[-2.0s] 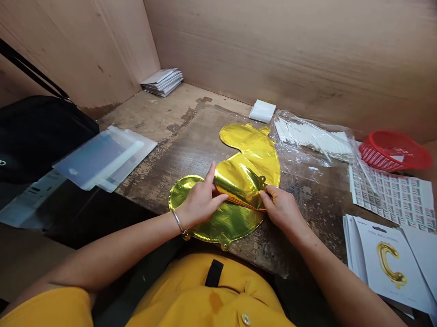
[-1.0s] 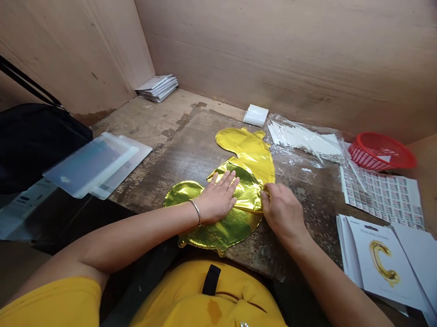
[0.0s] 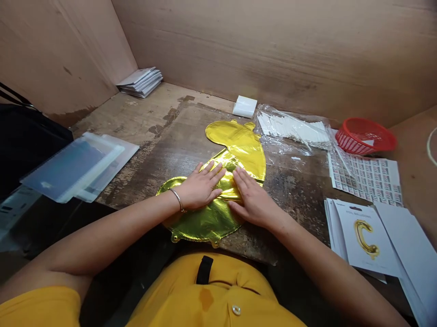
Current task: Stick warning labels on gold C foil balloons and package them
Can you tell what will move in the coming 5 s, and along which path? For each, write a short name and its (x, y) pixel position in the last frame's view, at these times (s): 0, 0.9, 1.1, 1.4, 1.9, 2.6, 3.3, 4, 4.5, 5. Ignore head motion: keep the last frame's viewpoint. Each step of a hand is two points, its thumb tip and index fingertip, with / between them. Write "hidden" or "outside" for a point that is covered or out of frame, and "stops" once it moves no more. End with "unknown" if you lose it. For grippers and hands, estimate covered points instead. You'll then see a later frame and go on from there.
gold C foil balloon: (228, 179) (227, 210) (227, 210) (230, 200) (232, 196) (228, 200) (229, 211) (230, 213) (230, 204) (228, 203)
left hand: (222, 191)/(226, 172) (209, 219)/(212, 219) (207, 218)/(211, 219) (210, 208)/(206, 210) (215, 202)/(214, 202) (213, 213)/(219, 210) (213, 222)/(229, 217) (212, 220)/(219, 220) (215, 205)/(212, 206) (215, 211)/(223, 208)
right hand: (232, 201)/(232, 174) (241, 245)/(232, 219) (239, 248)/(232, 219) (239, 217)/(235, 219) (240, 210)/(243, 209) (239, 213)/(230, 196) (251, 227)/(236, 219) (244, 228)/(236, 222) (242, 208)/(247, 219) (235, 206)/(235, 206)

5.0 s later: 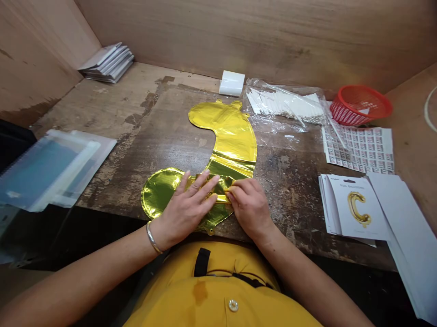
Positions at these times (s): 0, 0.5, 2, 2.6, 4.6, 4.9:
gold C foil balloon: (221, 191) (207, 191) outside (237, 189) hidden hidden
white printed C packaging card: (358, 207) (358, 207) (395, 202) (213, 156) (222, 183) (202, 180)
left hand: (207, 201)/(215, 196) (195, 207)/(206, 192) (364, 196)/(363, 190) (206, 161)/(209, 162) (200, 180)/(209, 171) (198, 183)/(199, 176)
right hand: (228, 193)/(228, 193) (219, 194)/(216, 193) outside (259, 194)/(259, 188) (239, 194)/(228, 175) (229, 198)/(235, 165)

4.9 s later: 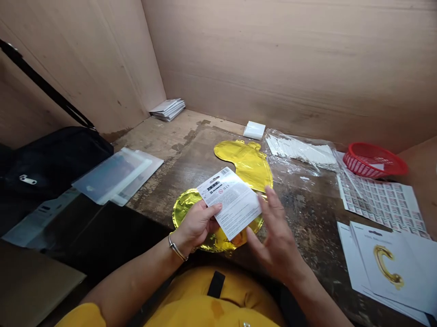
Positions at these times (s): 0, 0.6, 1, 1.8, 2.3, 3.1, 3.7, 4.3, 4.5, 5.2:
white printed C packaging card: (230, 202) (259, 194) (253, 201) (251, 202) (251, 202) (304, 237) (287, 229) (277, 230) (275, 239) (262, 229)
clear plastic sleeve: hidden (112, 171) (117, 172) (119, 172) (103, 154) (232, 211) (230, 210) (232, 211) (233, 211) (236, 208)
left hand: (227, 203)/(225, 199) (139, 171)/(141, 171) (115, 164)/(111, 168) (118, 165)/(113, 165) (97, 149)/(97, 153) (239, 221)/(245, 206) (241, 224)/(248, 204) (241, 224)/(247, 204) (241, 225)/(248, 205) (240, 221)/(254, 208)
right hand: (250, 222)/(257, 194) (261, 201)/(259, 195) (257, 205)/(251, 202) (256, 208)/(250, 203) (258, 209)/(252, 203) (317, 242)/(313, 233) (301, 238)/(298, 238) (293, 237)/(288, 234) (287, 241)/(280, 241) (275, 227)/(267, 223)

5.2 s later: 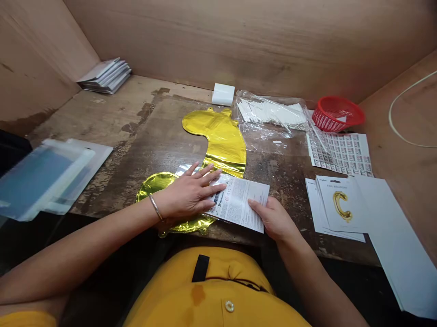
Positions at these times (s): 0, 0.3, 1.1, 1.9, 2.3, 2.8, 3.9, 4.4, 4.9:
white printed C packaging card: (237, 202) (246, 190) (222, 182) (228, 188) (236, 176) (230, 186) (226, 174) (218, 169) (217, 173)
clear plastic sleeve: (203, 189) (213, 164) (216, 169) (227, 185) (236, 176) (230, 186) (226, 174) (217, 175) (217, 175)
left hand: (212, 200)/(225, 183) (208, 184)/(208, 177) (220, 182)/(222, 177) (226, 200)/(227, 190) (232, 211)/(232, 195) (234, 210)/(236, 199) (229, 203)/(229, 198) (207, 202)/(205, 193) (218, 198)/(222, 182)
right hand: (248, 198)/(242, 194) (259, 195)/(253, 184) (231, 208)/(229, 213) (246, 202)/(243, 200) (247, 199)/(245, 198) (239, 217)/(237, 204) (233, 200)/(231, 203) (235, 176)/(238, 180) (265, 151)/(261, 153)

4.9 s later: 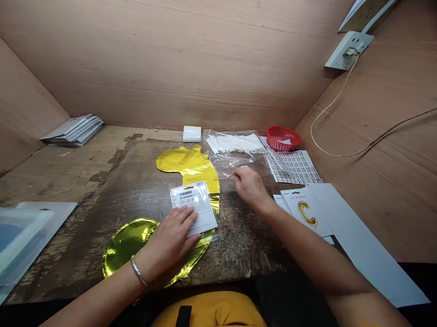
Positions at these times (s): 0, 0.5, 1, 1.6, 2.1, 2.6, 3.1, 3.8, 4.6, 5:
white straw: hidden hidden (267, 161) (248, 158) (224, 221) (229, 230) (229, 233) (221, 215) hidden hidden
left hand: (198, 234)/(200, 216) (199, 232)/(197, 212) (201, 232)/(198, 212) (202, 234)/(199, 210) (200, 236)/(201, 211) (212, 234)/(209, 204) (213, 218)/(207, 213) (215, 232)/(213, 207) (212, 232)/(213, 210) (196, 234)/(201, 225)
right hand: (233, 179)/(230, 182) (249, 156)/(250, 157) (250, 162)/(258, 153) (255, 166)/(255, 166) (239, 231)/(238, 232) (242, 241)/(242, 242) (244, 248)/(245, 255) (227, 217)/(225, 219) (226, 220)/(224, 226) (225, 236)/(214, 224)

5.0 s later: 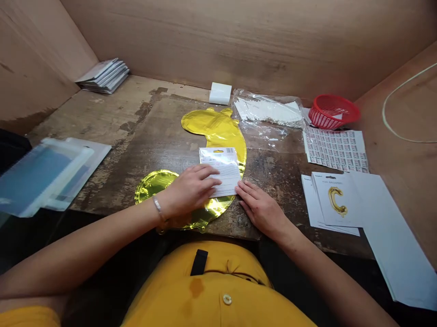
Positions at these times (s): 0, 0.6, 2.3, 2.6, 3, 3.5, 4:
white printed C packaging card: (221, 172) (221, 173) (220, 176) (221, 175) (220, 176) (219, 175) (231, 166)
clear plastic sleeve: (221, 174) (221, 176) (220, 180) (222, 179) (220, 177) (219, 175) (231, 166)
left hand: (216, 192)/(220, 186) (197, 206)/(209, 200) (203, 202)/(203, 206) (208, 204)/(216, 195) (217, 204)/(219, 203) (207, 191)/(207, 171) (217, 176)/(215, 159)
right hand: (243, 201)/(233, 189) (217, 205)/(212, 205) unknown

